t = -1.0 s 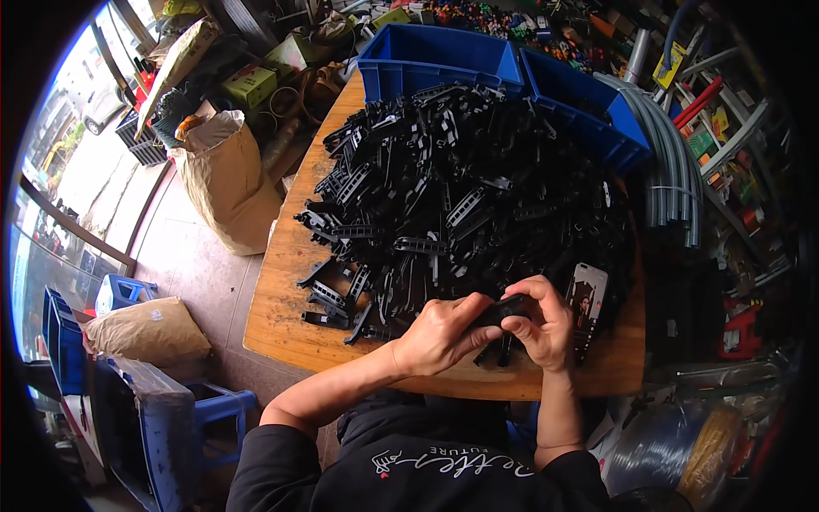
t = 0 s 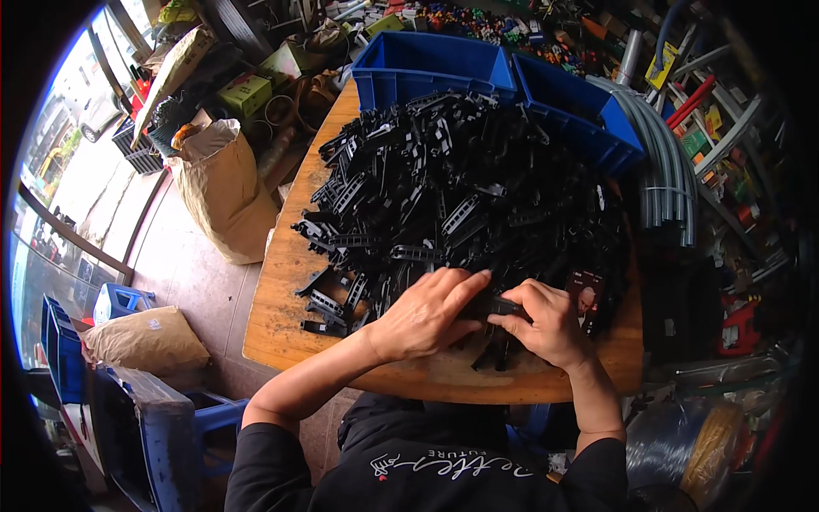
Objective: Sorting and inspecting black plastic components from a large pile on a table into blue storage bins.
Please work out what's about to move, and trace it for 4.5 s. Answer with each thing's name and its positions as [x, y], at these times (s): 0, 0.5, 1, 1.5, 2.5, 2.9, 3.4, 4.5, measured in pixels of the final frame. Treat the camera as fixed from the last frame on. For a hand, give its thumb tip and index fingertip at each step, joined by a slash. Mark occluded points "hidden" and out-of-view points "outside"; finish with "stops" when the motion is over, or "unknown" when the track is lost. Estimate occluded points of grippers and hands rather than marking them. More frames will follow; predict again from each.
black slotted plastic component: [412, 253] [418, 237] [445, 278] [468, 288] [488, 308] [492, 313] hidden hidden
black slotted plastic component: [349, 241] [349, 241] [349, 241] [349, 241] [349, 241] [349, 241] [345, 231] [432, 264]
small black plastic insert: hidden hidden [476, 294] [496, 293] [497, 297] hidden hidden hidden
left hand: [471, 319]/[480, 273] [422, 251]/[423, 232] [449, 271]/[463, 262] [477, 314]/[473, 289] [491, 334]/[473, 316] [478, 335]/[483, 294] [359, 247]/[363, 229] [438, 276]/[432, 256]
right hand: [504, 309]/[516, 288] [558, 242]/[561, 224] [477, 305]/[478, 289] [493, 301]/[494, 281] [491, 320]/[498, 282] [490, 331]/[501, 295] [569, 195]/[572, 173] [499, 301]/[492, 291]

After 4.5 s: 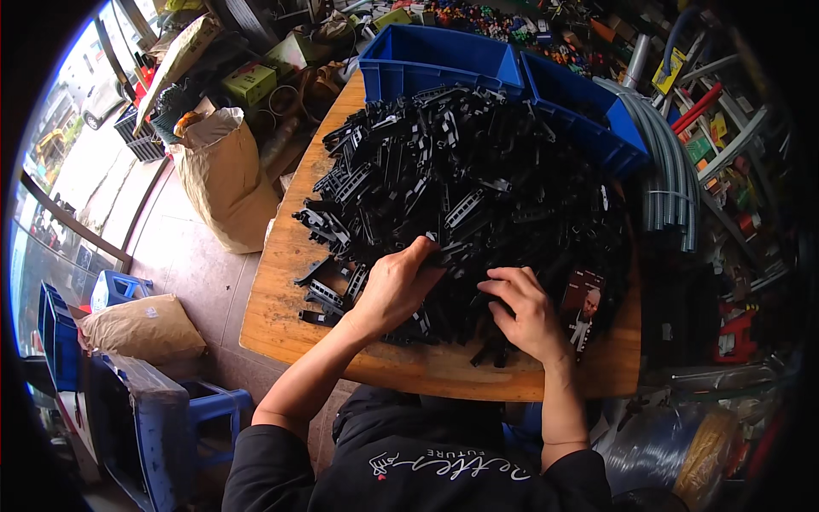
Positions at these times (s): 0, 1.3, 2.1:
black slotted plastic component: [433, 257] [476, 294] [489, 312]
left hand: [438, 270]/[433, 250] [480, 311]/[461, 291] [483, 336]/[473, 311]
right hand: [499, 298]/[492, 287] [486, 302]/[496, 282] [482, 327]/[495, 304]

